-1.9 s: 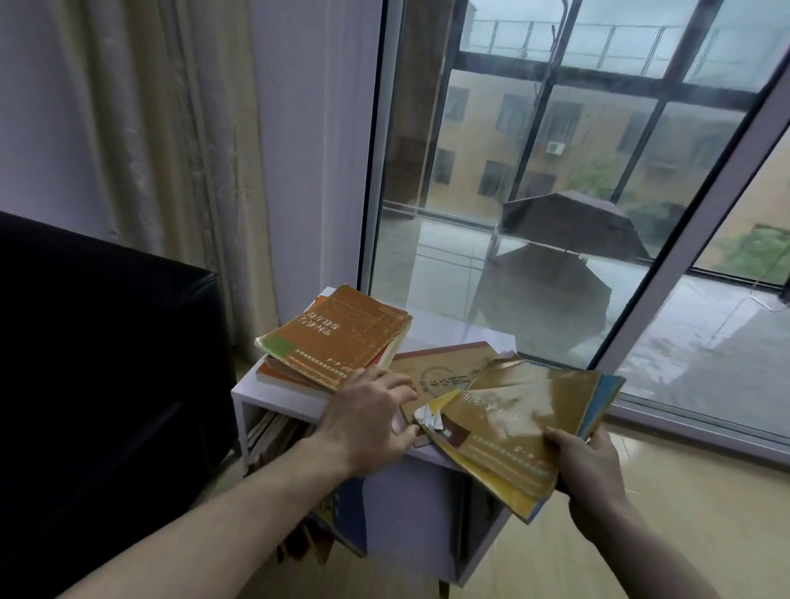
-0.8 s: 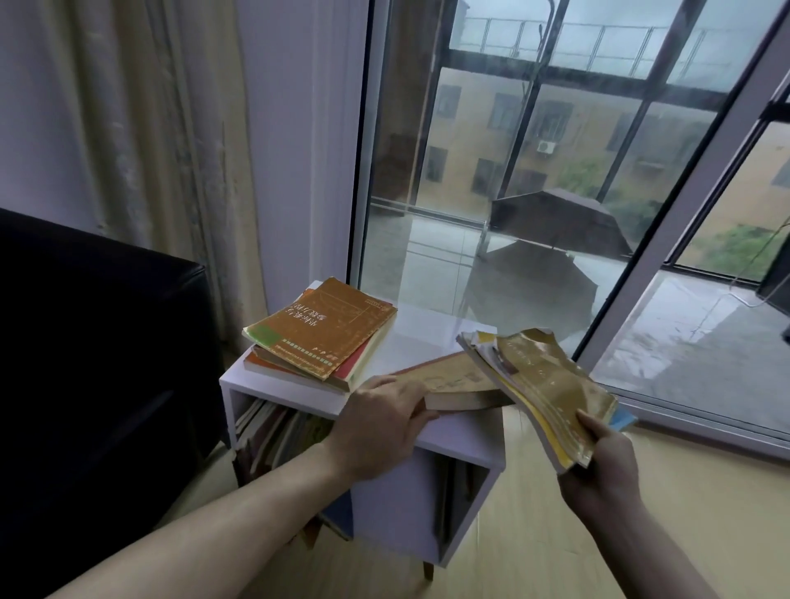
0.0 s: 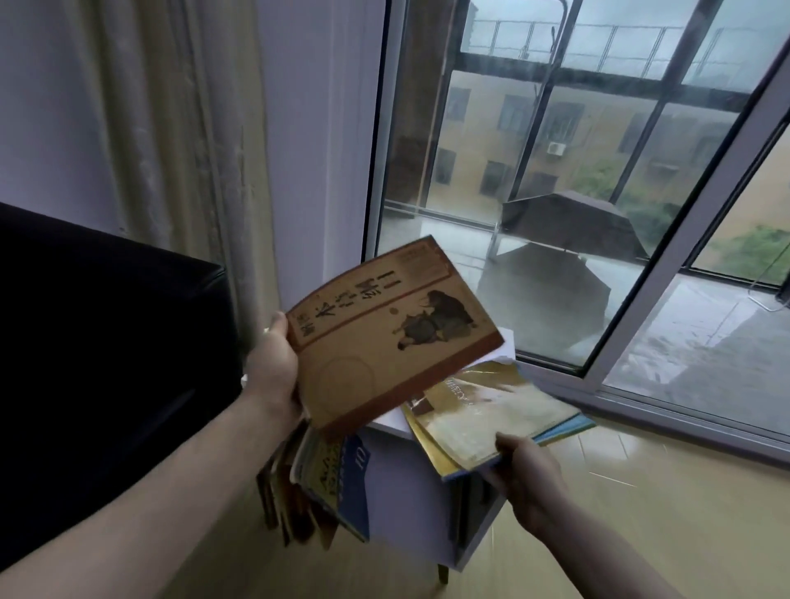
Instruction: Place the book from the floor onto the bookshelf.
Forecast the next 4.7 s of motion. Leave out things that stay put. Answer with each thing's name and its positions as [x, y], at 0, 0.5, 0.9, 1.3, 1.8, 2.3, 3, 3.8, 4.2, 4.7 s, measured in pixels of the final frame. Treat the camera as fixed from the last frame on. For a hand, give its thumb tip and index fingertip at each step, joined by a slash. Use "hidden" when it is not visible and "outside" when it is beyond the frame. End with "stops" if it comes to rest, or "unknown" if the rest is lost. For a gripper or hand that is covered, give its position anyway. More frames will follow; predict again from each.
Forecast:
bunch of thin yellow and blue booklets: [494, 420] [500, 444] [479, 447] [487, 457] [462, 471] hidden hidden hidden hidden hidden
thick tan illustrated book: [390, 333] [440, 407] [462, 414] [462, 416] [456, 420] [462, 425] [398, 481] [389, 514] [374, 487] [360, 468]
left hand: [280, 313]/[328, 323] [356, 362]/[374, 387] [392, 394]/[386, 418] [417, 421]/[404, 441] [416, 432]/[412, 451] [413, 420]/[407, 440] [360, 448]/[352, 429] [359, 493]/[335, 497] [351, 450]/[335, 434] [339, 459]/[321, 430]
right hand: [493, 443]/[487, 441] [475, 456]/[461, 447] [477, 471]/[448, 468] [451, 459]/[434, 499] [527, 401]/[549, 383] [521, 429]/[548, 419] [467, 515]/[443, 544] [417, 530]/[408, 574] [385, 501]/[377, 524] [353, 492]/[344, 502]

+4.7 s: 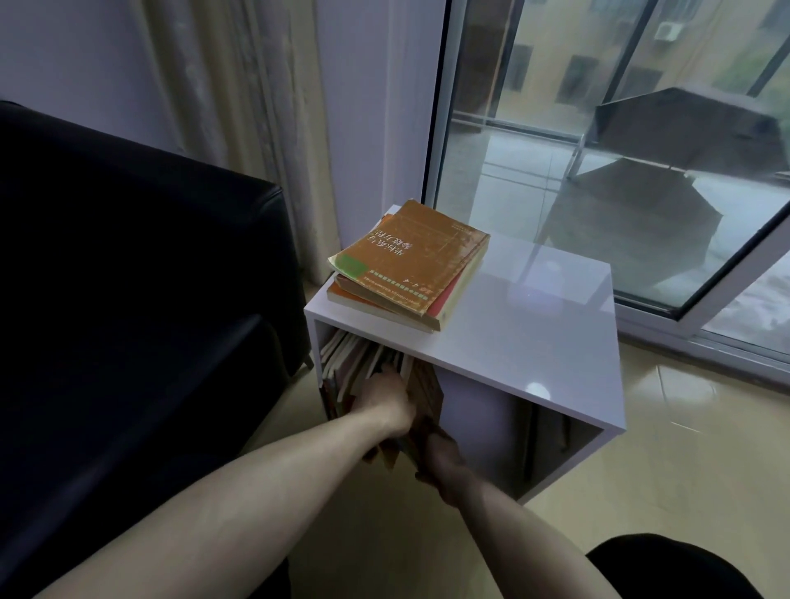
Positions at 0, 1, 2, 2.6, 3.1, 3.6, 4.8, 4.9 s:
thick tan illustrated book: [423, 401] [426, 415] [417, 416] [427, 425] stops
thin brown book with green corner: [410, 254] [410, 254] [410, 254] [410, 254] [416, 257] [450, 282] [479, 268] [487, 269]
left hand: [404, 395]/[386, 364] [389, 421]/[390, 398] [378, 373]/[382, 352] [357, 279]/[321, 275] [350, 262]/[344, 259] [367, 264]/[365, 262] [379, 296]/[373, 260] [385, 286]/[376, 267]
right hand: [417, 426]/[408, 433] [414, 470]/[434, 420] [398, 466]/[391, 448] [479, 330]/[476, 304] [474, 324]/[485, 292] [468, 323]/[485, 302] [502, 315]/[500, 301] [510, 313]/[508, 304]

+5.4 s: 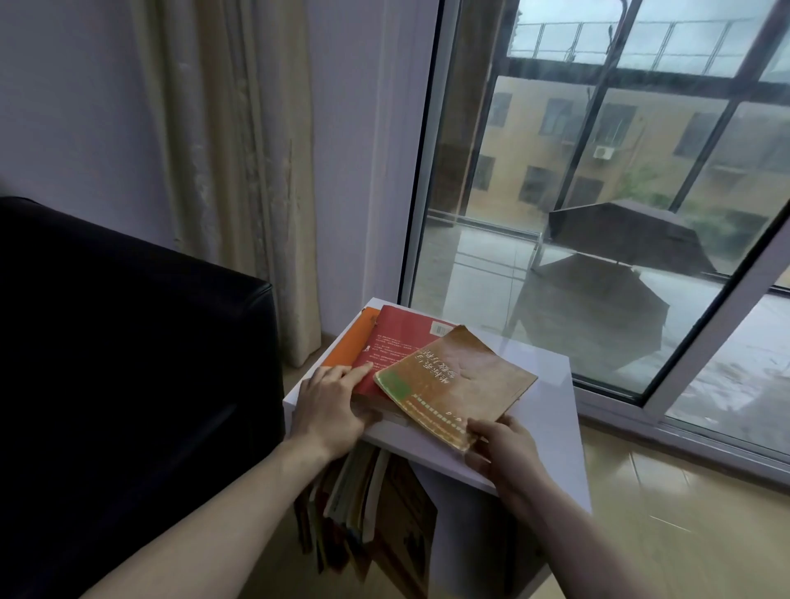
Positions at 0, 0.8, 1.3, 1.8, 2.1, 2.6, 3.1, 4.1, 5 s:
thin brown book with green corner: [456, 384] [490, 370] [569, 356] [443, 410] [442, 410] [443, 423] [403, 406] [331, 392] hidden
thick red and cream book: [397, 350] [426, 357] [412, 333] [365, 365] [357, 366] [367, 366] [393, 359] [434, 362] [362, 400]
left hand: [383, 404]/[368, 352] [405, 348]/[388, 330] [355, 290]/[354, 308] [337, 345]/[336, 361] [378, 378]/[365, 384] [391, 399]/[365, 392] [350, 384]/[337, 390] [269, 354]/[269, 349] [286, 357]/[311, 388]
right hand: [468, 422]/[472, 413] [510, 405]/[501, 386] [538, 387]/[532, 374] [406, 435]/[393, 435] [404, 424]/[371, 431] [483, 423]/[489, 400] [454, 428]/[465, 400] [460, 410]/[457, 376] [392, 452]/[365, 413]

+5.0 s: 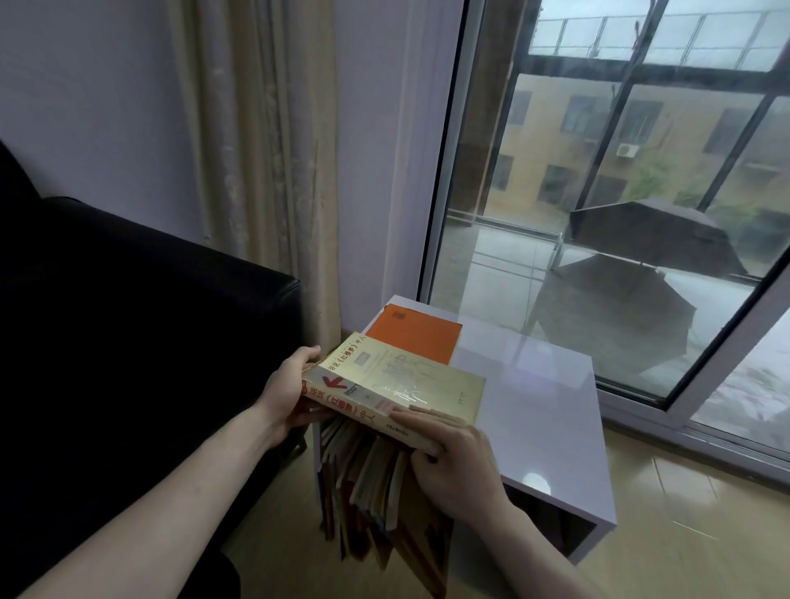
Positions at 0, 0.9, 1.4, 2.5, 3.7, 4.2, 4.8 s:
thin brown book with green corner: hidden [383, 369] [401, 439] hidden hidden hidden hidden
thick red and cream book: [395, 388] [433, 399] [452, 463] [494, 506] [440, 501] [428, 497] [421, 502]
left hand: [316, 349]/[339, 379] [420, 399]/[394, 373] [404, 372]/[428, 407] [362, 456]/[370, 458] [378, 471]/[378, 468] [383, 498]/[382, 512] [376, 492]/[377, 496]
right hand: [418, 441]/[393, 403] [413, 460]/[446, 386] [466, 531]/[464, 454] [499, 536]/[507, 508] [437, 547]/[434, 534] [415, 541]/[421, 526] [383, 554]/[422, 519]

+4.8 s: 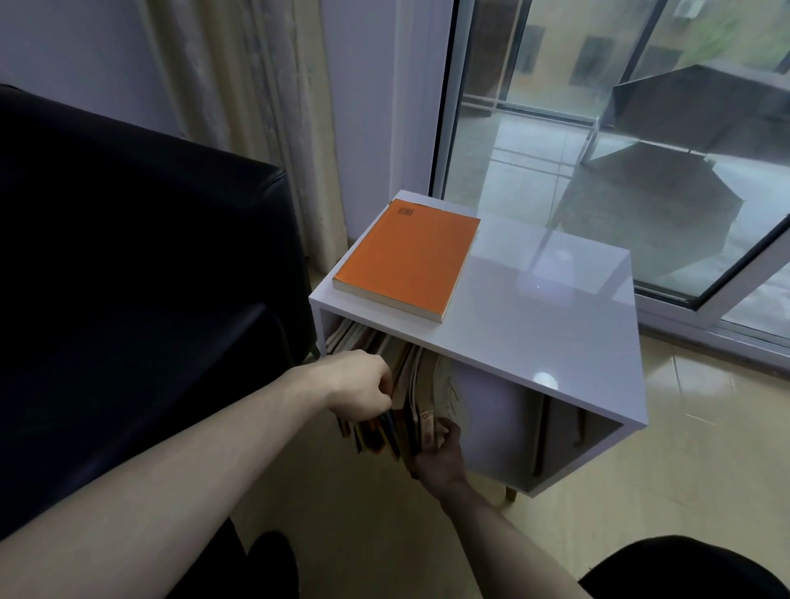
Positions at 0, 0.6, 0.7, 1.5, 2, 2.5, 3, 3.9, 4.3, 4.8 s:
thick red and cream book: [434, 404] [433, 408] [434, 408] [430, 423] stops
orange book: [410, 257] [410, 257] [410, 257] [410, 257] [412, 251] [415, 267] [420, 270] [443, 272] [440, 292] [406, 327]
left hand: [386, 397]/[387, 401] [384, 389]/[382, 390] [383, 379]/[380, 380] [359, 288]/[329, 273] [362, 275]/[338, 272] [362, 296]/[353, 308] [378, 346]/[372, 273] [419, 308]/[416, 280] [422, 342]/[422, 322] [380, 374]/[375, 343]
right hand: [397, 450]/[436, 419] [409, 464]/[425, 429] [407, 461]/[420, 422] [471, 333]/[481, 294] [425, 330]/[452, 277] [462, 329]/[462, 313] [453, 336]/[459, 316] [513, 305]/[482, 336] [477, 323]/[461, 340] [458, 313]/[433, 338]

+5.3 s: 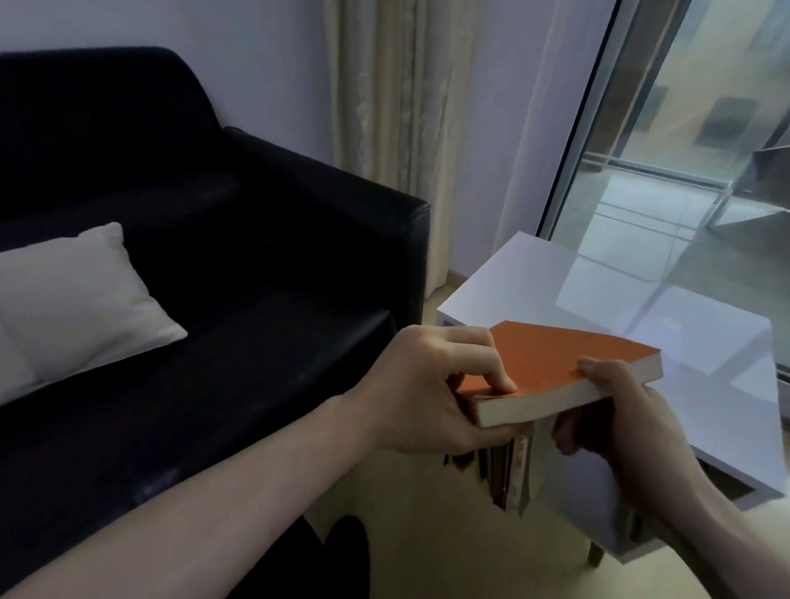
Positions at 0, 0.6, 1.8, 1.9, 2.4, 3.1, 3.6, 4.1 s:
orange book: [552, 366] [515, 455] [578, 469] [573, 468] [539, 451] [547, 451] [552, 455] [552, 468]
left hand: [517, 420]/[502, 386] [533, 486]/[510, 461] [499, 461]/[492, 447] [501, 448]/[495, 437] [495, 436]/[487, 429] [492, 431]/[485, 423] [498, 521]/[496, 508] [502, 514]/[504, 499]
right hand: [576, 360]/[558, 396] [552, 413]/[530, 459] [587, 429]/[590, 456] [580, 425]/[585, 448] [527, 392]/[535, 405] [535, 395]/[533, 409] [545, 409]/[550, 419] [544, 416]/[551, 423]

